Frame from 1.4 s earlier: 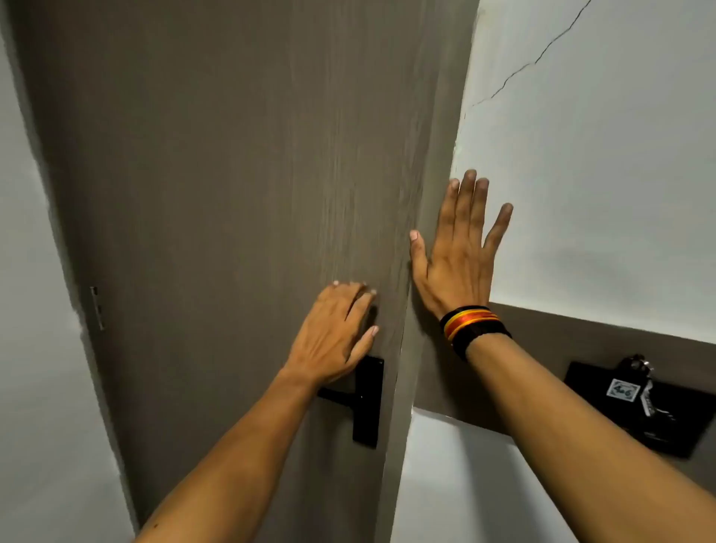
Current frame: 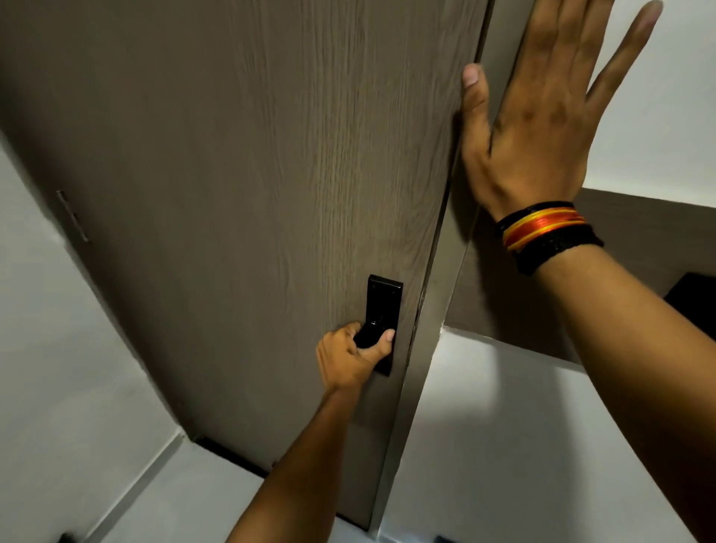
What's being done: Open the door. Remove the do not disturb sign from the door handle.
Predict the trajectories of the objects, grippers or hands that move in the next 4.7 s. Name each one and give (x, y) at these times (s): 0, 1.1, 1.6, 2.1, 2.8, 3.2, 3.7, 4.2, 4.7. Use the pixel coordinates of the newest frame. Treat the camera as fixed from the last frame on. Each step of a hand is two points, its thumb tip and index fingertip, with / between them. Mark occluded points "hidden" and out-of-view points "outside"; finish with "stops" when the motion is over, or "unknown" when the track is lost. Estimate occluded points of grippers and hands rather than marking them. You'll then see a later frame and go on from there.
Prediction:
brown wooden door with black lever handle: (263, 224) (138, 274) (24, 324) outside (83, 255) (155, 254) (199, 238) (221, 222) (241, 205)
white do not disturb sign: hidden (298, 481) outside outside (277, 391) (346, 388) (483, 344) (506, 324) (512, 321)
left hand: (390, 329)/(365, 342) (241, 501)/(192, 473) outside/(78, 515) outside/(58, 520) outside/(117, 462) (234, 525)/(177, 479) (326, 435)/(247, 423) (371, 362)/(317, 382) (389, 326)/(353, 353)
right hand: (476, 61)/outside (314, 498)/(303, 441) outside outside (259, 406)/(261, 396) (338, 342)/(357, 368) (476, 290)/(487, 318) (499, 276)/(509, 301) (501, 279)/(514, 305)

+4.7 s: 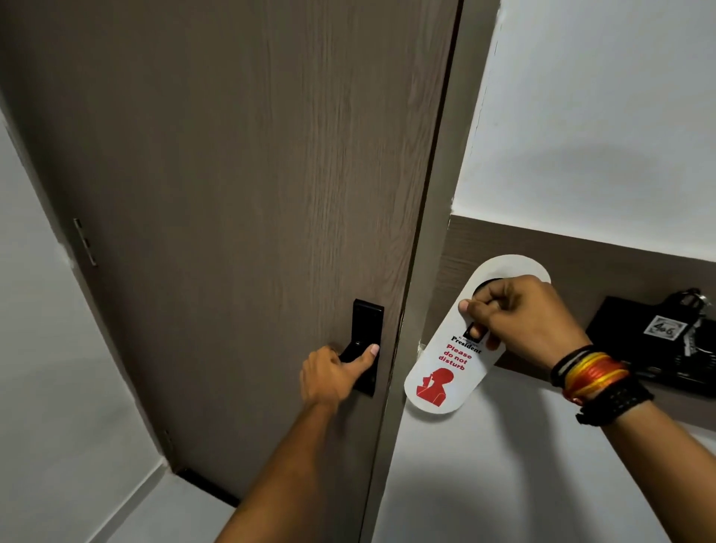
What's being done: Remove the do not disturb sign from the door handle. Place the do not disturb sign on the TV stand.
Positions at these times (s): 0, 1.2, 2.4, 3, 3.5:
brown wooden door with black lever handle: (246, 235) (243, 253) (234, 257) stops
white do not disturb sign: (472, 336) (463, 338) (610, 400) outside outside
left hand: (373, 345)/(340, 370) (382, 345)/(332, 347) (564, 374)/(570, 381) outside outside
right hand: (463, 301)/(473, 322) (452, 306)/(461, 325) (666, 409)/(656, 412) outside outside

